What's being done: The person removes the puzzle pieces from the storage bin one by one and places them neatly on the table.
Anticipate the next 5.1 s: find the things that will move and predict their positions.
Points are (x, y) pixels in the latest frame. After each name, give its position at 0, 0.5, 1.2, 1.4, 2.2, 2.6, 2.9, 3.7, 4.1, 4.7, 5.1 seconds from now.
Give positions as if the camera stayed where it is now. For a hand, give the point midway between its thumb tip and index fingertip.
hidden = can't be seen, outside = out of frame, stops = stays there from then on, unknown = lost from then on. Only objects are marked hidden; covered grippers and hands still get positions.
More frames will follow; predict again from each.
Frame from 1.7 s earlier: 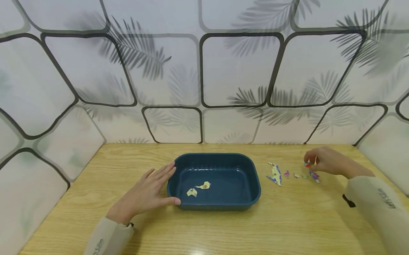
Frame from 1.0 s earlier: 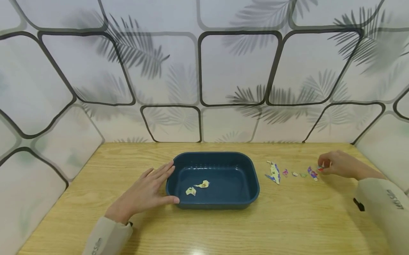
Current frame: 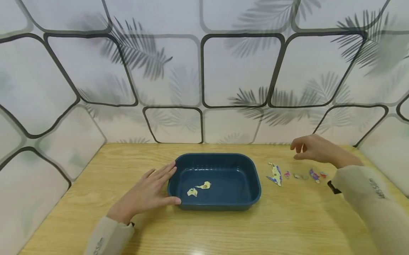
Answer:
chunky cream puzzle piece: (192, 192) (192, 192) (192, 192) (192, 192) (192, 192) (192, 192) (192, 192) (192, 192) (192, 192) (191, 191) (192, 183)
right hand: (291, 155) (267, 149) (241, 151) (233, 152) (206, 163) (196, 174) (192, 179) (193, 189) (193, 193) (192, 192) (192, 185)

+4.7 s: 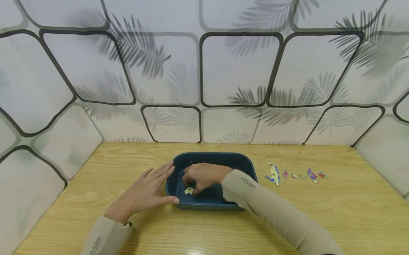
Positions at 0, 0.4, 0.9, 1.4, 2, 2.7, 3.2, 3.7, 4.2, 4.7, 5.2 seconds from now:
chunky cream puzzle piece: (189, 191) (190, 183) (195, 172) (209, 161) (233, 154) (258, 152) (276, 155) (293, 157) (311, 162) (327, 171) (334, 174)
right hand: (190, 192) (190, 185) (196, 174) (210, 162) (233, 156) (258, 155) (275, 157) (291, 160) (309, 165) (327, 173) (335, 176)

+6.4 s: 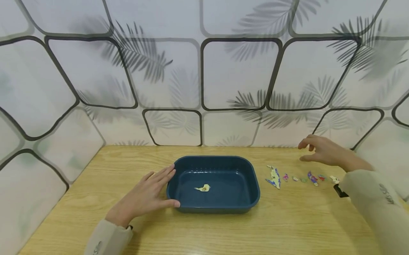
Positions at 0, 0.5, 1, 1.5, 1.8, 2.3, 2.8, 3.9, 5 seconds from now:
right hand: (298, 154) (274, 148) (252, 148) (230, 152) (218, 157) (209, 164) (210, 180) (206, 186) (204, 188)

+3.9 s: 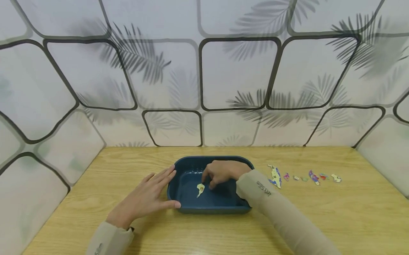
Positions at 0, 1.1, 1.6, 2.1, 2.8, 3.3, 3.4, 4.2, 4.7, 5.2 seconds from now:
tapered cream puzzle piece with a tail: (201, 188) (201, 189) (201, 187) (201, 187) (200, 186) (204, 178) (206, 177) (220, 162) (232, 161) (248, 157)
right hand: (206, 186) (205, 188) (203, 185) (200, 188) (198, 190) (203, 183) (204, 181) (218, 167) (231, 165) (246, 161)

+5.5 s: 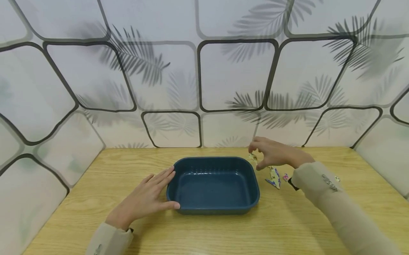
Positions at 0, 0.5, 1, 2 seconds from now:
tapered cream puzzle piece with a tail: (253, 157) (265, 156) (282, 158) (318, 162)
right hand: (251, 162) (263, 161) (280, 163) (317, 167)

